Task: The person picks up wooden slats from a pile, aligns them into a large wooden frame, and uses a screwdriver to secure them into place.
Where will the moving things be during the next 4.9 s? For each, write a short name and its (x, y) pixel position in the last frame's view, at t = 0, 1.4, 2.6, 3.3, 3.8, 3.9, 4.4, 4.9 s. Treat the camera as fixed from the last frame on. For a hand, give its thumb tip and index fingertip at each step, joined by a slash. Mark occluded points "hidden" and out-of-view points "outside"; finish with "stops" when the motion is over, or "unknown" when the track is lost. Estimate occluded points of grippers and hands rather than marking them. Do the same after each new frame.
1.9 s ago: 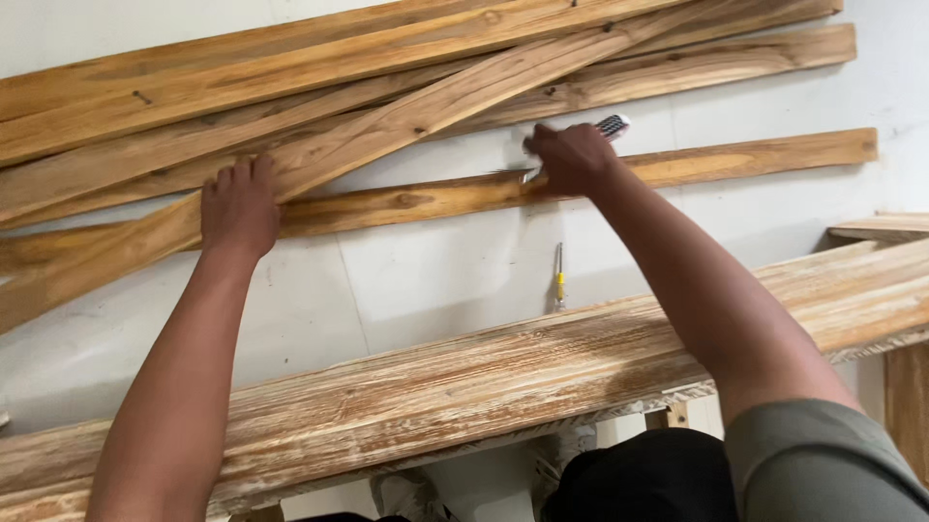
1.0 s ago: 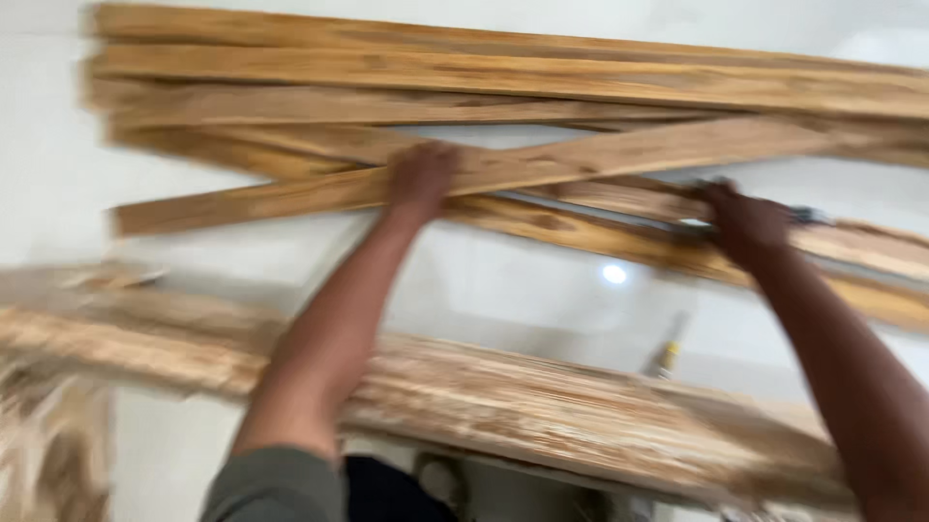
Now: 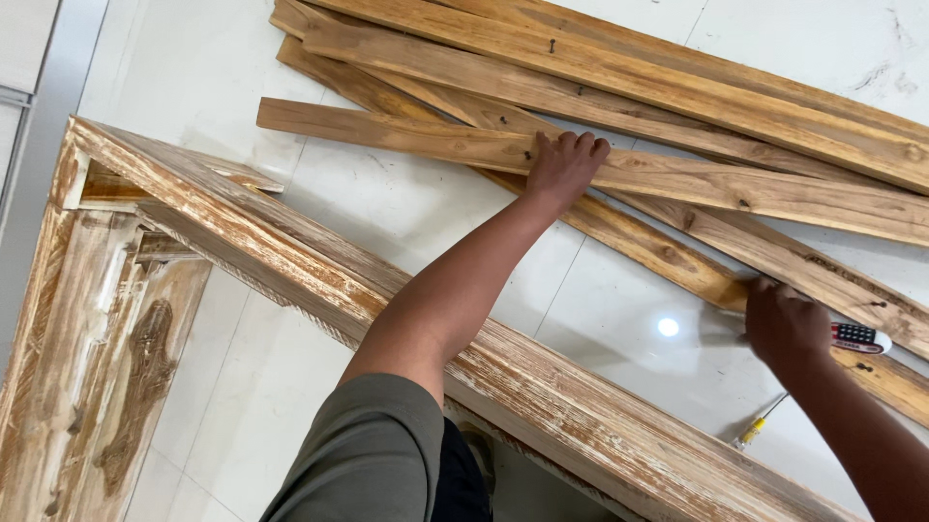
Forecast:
flag-pattern screwdriver: (839, 335) outside outside outside outside outside outside outside
wooden slat with two screws: (726, 75) (801, 105) (769, 78) outside (871, 71) (830, 69) (758, 153) (733, 151)
golden wooden slat: (733, 104) (752, 140) (682, 183) stops
brown wooden slat: (668, 177) (666, 198) (650, 210) stops
left hand: (577, 169)/(596, 142) (598, 155)/(585, 136) (599, 196)/(608, 195) (593, 206)/(620, 199) (607, 196)/(630, 162) (613, 132)/(601, 126) (579, 71)/(571, 84) (570, 77)/(581, 57)
right hand: (738, 344)/(773, 298) (834, 206)/(872, 156) (835, 130)/(878, 116) outside unknown

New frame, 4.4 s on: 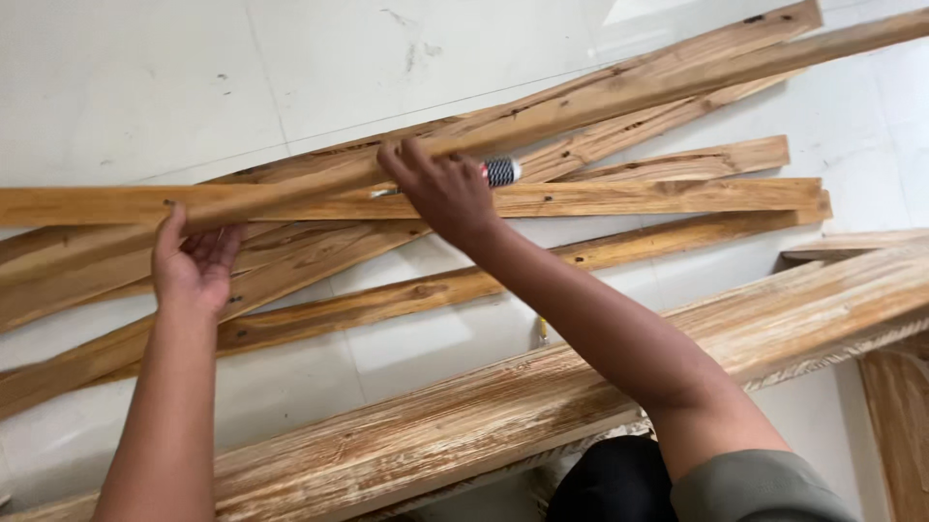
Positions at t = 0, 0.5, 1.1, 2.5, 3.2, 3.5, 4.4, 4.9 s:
flag-pattern screwdriver: (485, 174) (496, 185) (597, 204) hidden hidden hidden hidden hidden
wooden slat with two screws: (363, 170) (342, 184) (283, 220) hidden hidden hidden hidden hidden
left hand: (168, 210)/(187, 214) (146, 230)/(147, 206) (47, 260)/(53, 242) unknown
right hand: (412, 156)/(399, 154) (438, 169)/(401, 140) (505, 206)/(440, 131) unknown

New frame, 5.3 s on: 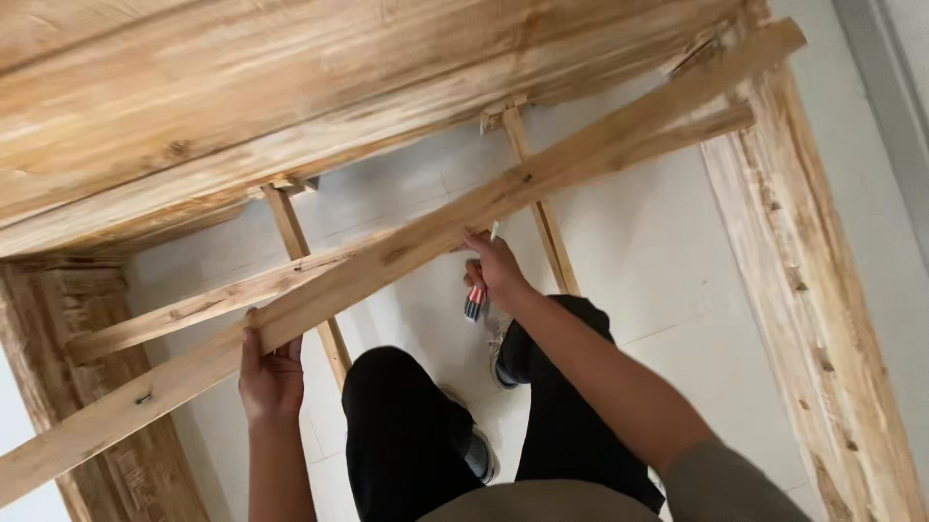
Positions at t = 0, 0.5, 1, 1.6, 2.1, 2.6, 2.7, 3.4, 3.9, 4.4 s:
flag-pattern screwdriver: (476, 293) (518, 249) (535, 236) (510, 216) (508, 213) (502, 207) (501, 202) (491, 167) (488, 165) (481, 163)
wooden slat with two screws: (348, 281) (411, 249) (416, 235) (410, 238) (428, 264) (426, 250) (418, 240) (393, 195) (393, 180) (387, 176)
left hand: (250, 328)/(256, 311) (347, 280)/(346, 270) (356, 260)/(357, 255) (358, 250)/(362, 248) (370, 287)/(379, 287) (363, 271)/(371, 271) (362, 264)/(366, 264) (338, 233)/(315, 211) (323, 215)/(313, 189) (322, 215)/(314, 183)
right hand: (468, 231)/(473, 246) (492, 201)/(494, 209) (503, 213)/(508, 216) (460, 247)/(452, 199) (485, 255)/(465, 233) (478, 243)/(462, 219) (472, 237)/(458, 212) (447, 191)/(439, 165) (444, 182)/(437, 155) (453, 169)/(437, 149)

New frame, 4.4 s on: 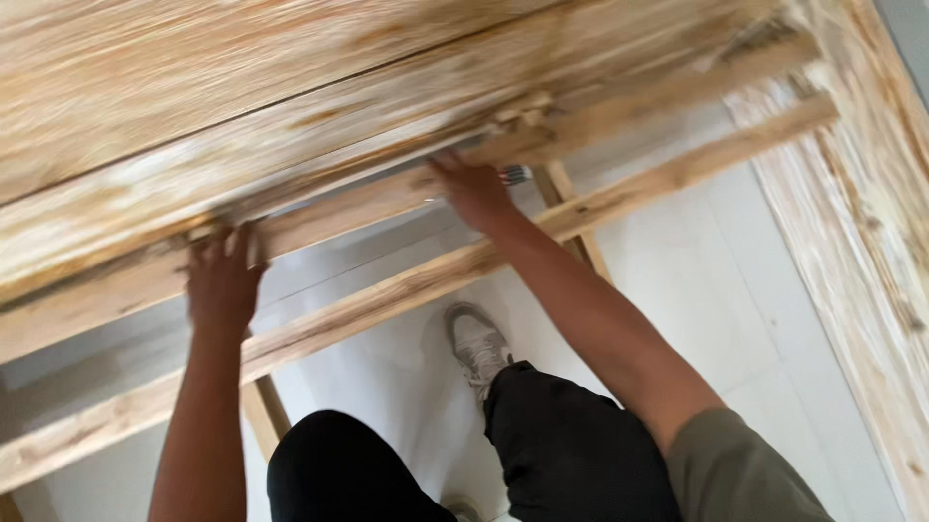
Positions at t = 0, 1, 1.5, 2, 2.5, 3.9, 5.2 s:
flag-pattern screwdriver: (504, 177) (501, 165) (499, 164) (502, 169) (505, 194) (595, 189) (487, 161)
wooden slat with two screws: (370, 200) (361, 180) (361, 180) (364, 182) (366, 177) (361, 178) (357, 179)
pale wooden slat: (414, 287) (414, 287) (414, 287) (414, 287) (414, 287) (429, 273) (408, 280)
left hand: (274, 260)/(260, 215) (251, 256)/(241, 216) (238, 259)/(249, 212) (239, 257)/(251, 214) (268, 253)/(253, 210) (347, 285)/(324, 304) (280, 238)/(225, 248)
right hand: (464, 187)/(440, 159) (449, 166)/(429, 143) (455, 166)/(439, 145) (458, 171)/(439, 150) (459, 187)/(437, 155) (516, 238)/(521, 203) (427, 175)/(424, 157)

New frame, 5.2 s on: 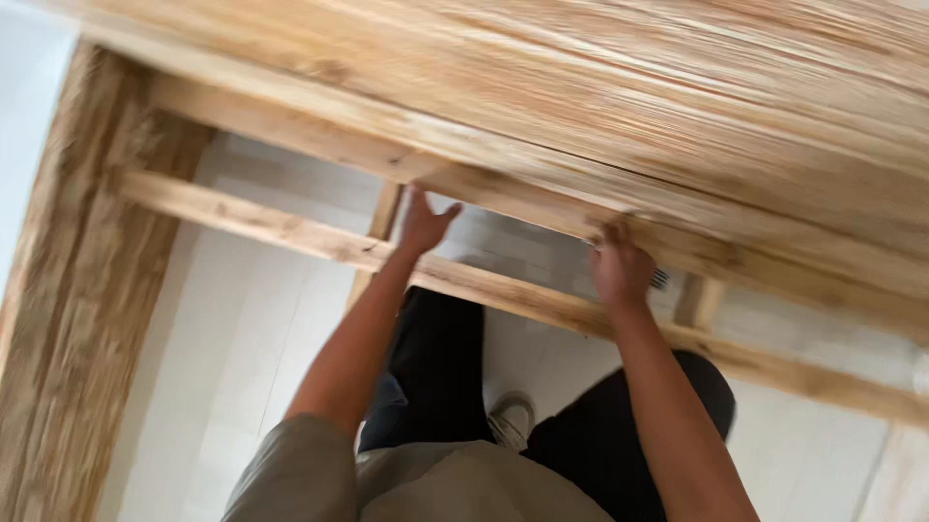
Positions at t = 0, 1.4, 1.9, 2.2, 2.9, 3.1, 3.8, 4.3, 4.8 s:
flag-pattern screwdriver: (653, 274) (768, 346) (761, 333) (767, 323) (812, 283) (804, 280) (783, 281) (789, 280) (809, 285)
wooden slat with two screws: (544, 207) (573, 224) (563, 220) stops
left hand: (458, 204)/(417, 180) (681, 322)/(704, 275) (673, 319)/(699, 271) (675, 340)/(702, 270) (684, 344)/(695, 280) stops
right hand: (597, 245)/(607, 231) (763, 362)/(769, 353) (762, 350)/(766, 339) (776, 339)/(776, 330) (823, 297)/(840, 275) (824, 288)/(829, 263) (795, 259)/(835, 301) (814, 273)/(856, 273) (823, 294)/(866, 275)

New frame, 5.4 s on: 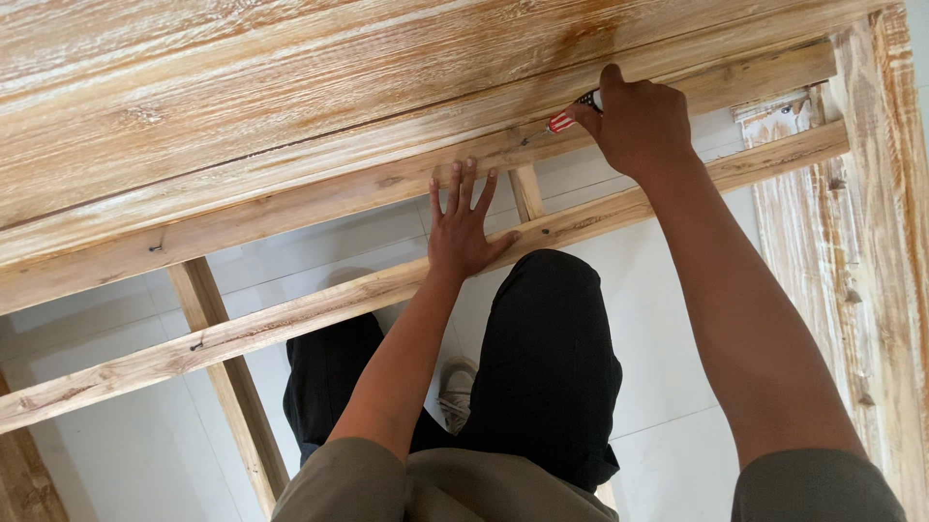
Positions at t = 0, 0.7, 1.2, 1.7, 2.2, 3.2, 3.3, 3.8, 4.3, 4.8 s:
flag-pattern screwdriver: (563, 122) (544, 128) (549, 112) (569, 131) (479, 212) (447, 240) (457, 235) (458, 253) (465, 270) (457, 283)
pale wooden slat: (377, 289) (377, 289) (377, 289) (377, 289) (377, 286) (377, 291) (378, 285) (369, 302) (385, 315) (365, 318)
left hand: (520, 231)/(493, 171) (519, 232)/(492, 171) (518, 230)/(492, 169) (460, 258)/(439, 210) (386, 313)/(352, 285) (386, 313)/(350, 288) (385, 312)/(350, 282) (311, 345)/(288, 315) (316, 350)/(289, 317) (304, 344)/(272, 325)
right hand: (572, 110)/(612, 86) (551, 116)/(581, 78) (543, 123)/(564, 87) (565, 137)/(578, 125) (489, 236)/(489, 216) (478, 264)/(463, 243) (477, 263)/(467, 243) (442, 285)/(466, 250) (460, 294)/(475, 273) (444, 309)/(452, 282)

